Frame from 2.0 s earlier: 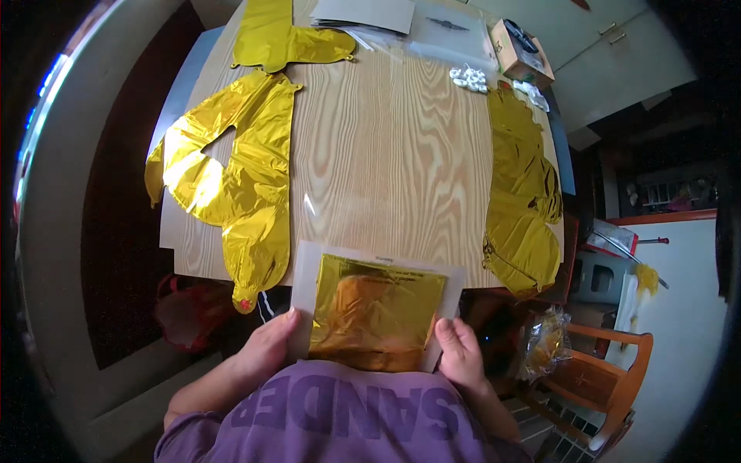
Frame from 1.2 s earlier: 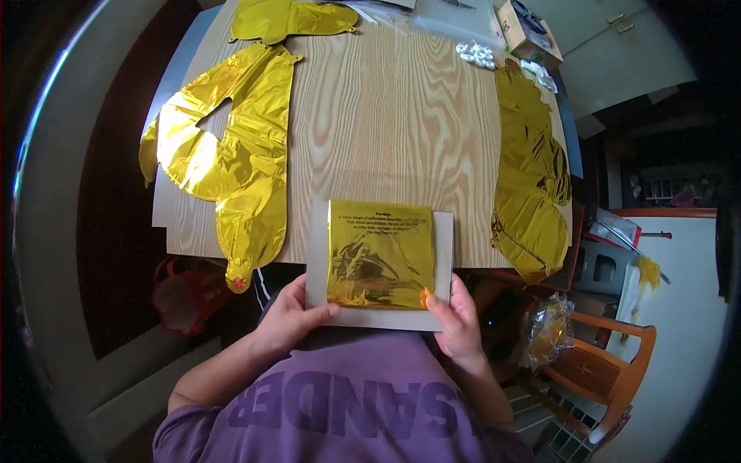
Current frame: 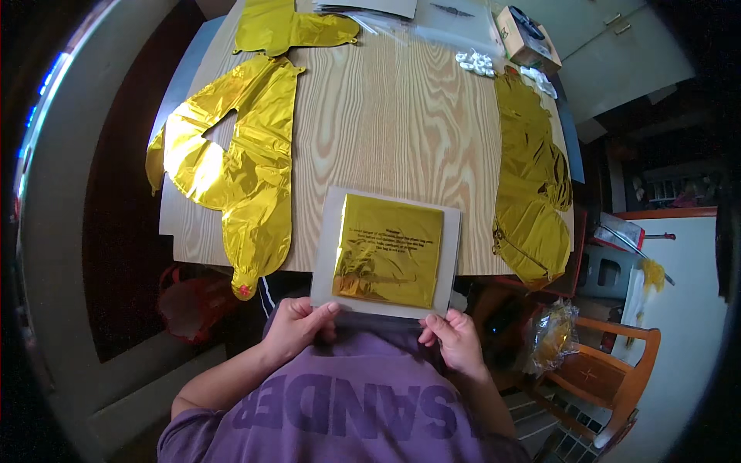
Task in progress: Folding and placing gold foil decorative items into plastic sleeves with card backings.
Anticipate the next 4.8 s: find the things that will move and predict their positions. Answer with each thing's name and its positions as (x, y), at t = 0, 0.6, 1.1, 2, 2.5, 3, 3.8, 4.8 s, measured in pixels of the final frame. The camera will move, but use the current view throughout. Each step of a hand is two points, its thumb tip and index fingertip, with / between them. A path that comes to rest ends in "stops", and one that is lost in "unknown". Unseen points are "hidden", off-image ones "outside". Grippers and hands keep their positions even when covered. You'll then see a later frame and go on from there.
plastic sleeve with folded gold foil and card: (388, 251) (395, 244) (397, 243) (397, 241) (399, 236) (395, 236) (404, 221) (400, 246)
left hand: (334, 312)/(336, 312) (343, 303)/(342, 313) (351, 308)/(323, 319) (417, 237)/(408, 175) (372, 241)/(354, 179) (406, 233)/(398, 170) (374, 177)/(371, 149) (388, 191)/(375, 196)
right hand: (431, 316)/(421, 321) (436, 308)/(430, 299) (413, 305)/(408, 293) (396, 295)/(385, 288) (401, 291)/(393, 288) (397, 295)/(390, 284) (412, 290)/(399, 280) (413, 304)/(404, 288)

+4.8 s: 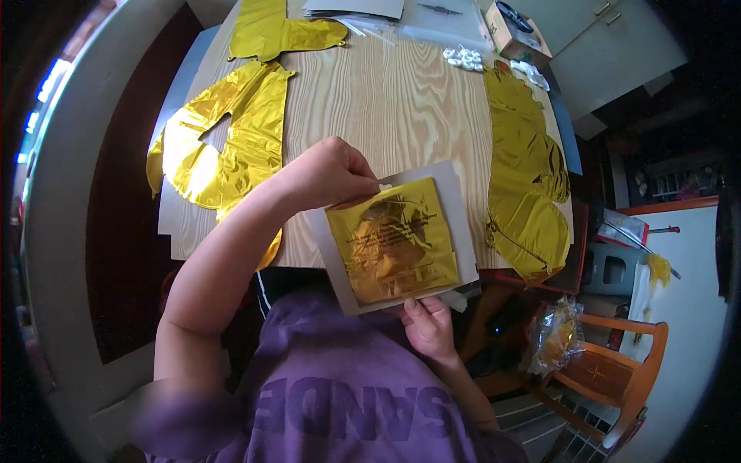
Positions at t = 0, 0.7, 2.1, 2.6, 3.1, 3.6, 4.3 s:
plastic sleeve with folded gold foil and card: (391, 241) (397, 238) (377, 214) (376, 214) (378, 215) (373, 211) (370, 214)
thin clear plastic straw: hidden hidden hidden hidden (382, 45) (440, 251) (431, 232)
left hand: (376, 186)/(364, 191) (386, 180)/(387, 176) (334, 274)/(351, 240) (377, 279)/(396, 244) (376, 280)/(377, 259) (362, 277)/(368, 263) (366, 268)/(368, 259)
right hand: (407, 301)/(398, 285) (407, 295)/(400, 287) (417, 272)/(421, 250) (427, 277)/(424, 254) (390, 50)/(399, 46) (461, 270)/(460, 253) (434, 278)/(441, 249)

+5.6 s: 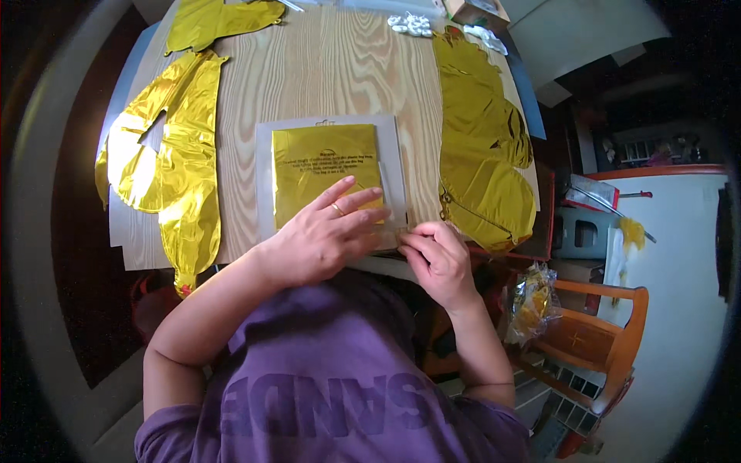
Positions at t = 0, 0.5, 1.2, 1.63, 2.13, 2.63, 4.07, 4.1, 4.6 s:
thin adhesive liner strip: (394, 237) (386, 255) (359, 296) (296, 272) hidden hidden hidden hidden hidden
left hand: (351, 253)/(379, 239) (345, 247)/(378, 237) (352, 263)/(378, 239) (276, 292)/(282, 290) (155, 268)/(156, 273) (163, 264)/(159, 269) (189, 299)/(184, 296) (200, 312)/(196, 308) (287, 269)/(288, 252)
right hand: (404, 251)/(408, 238) (404, 260)/(412, 255) (375, 318)/(381, 314) (379, 240)/(384, 235) (390, 235)/(392, 231) (380, 245)/(383, 235) (413, 259)/(412, 243) (413, 259)/(413, 242) (392, 258)/(392, 236)

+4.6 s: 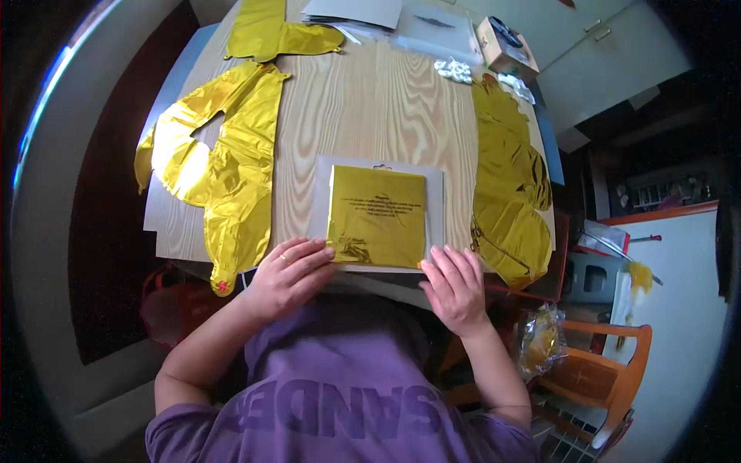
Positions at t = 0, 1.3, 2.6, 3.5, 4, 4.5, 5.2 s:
plastic sleeve with folded gold foil and card: (377, 216) (381, 276) hidden (490, 216) (494, 217) hidden hidden
left hand: (327, 281)/(333, 265) (329, 305)/(345, 290) (301, 279)/(305, 261) (328, 272)/(337, 248) (339, 276)/(345, 250) (331, 288)/(344, 270) (236, 279)/(238, 263)
right hand: (423, 283)/(427, 261) (472, 258)/(486, 245) (514, 247)/(525, 244) (496, 224)/(502, 234) (497, 220)/(502, 225) (505, 253)/(506, 252) (387, 232)/(381, 221)

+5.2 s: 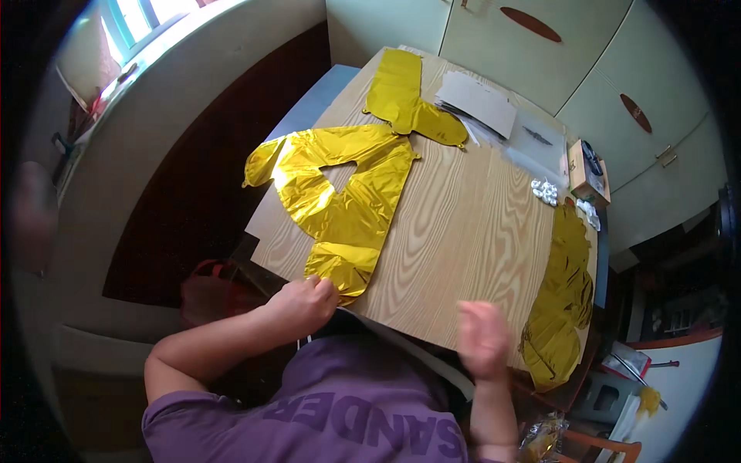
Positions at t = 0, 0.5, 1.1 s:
left hand: (319, 309)/(326, 297) (308, 318)/(322, 302) (313, 291)/(304, 287)
right hand: (466, 318)/(465, 309) (357, 292)/(358, 283) (342, 305)/(338, 291)

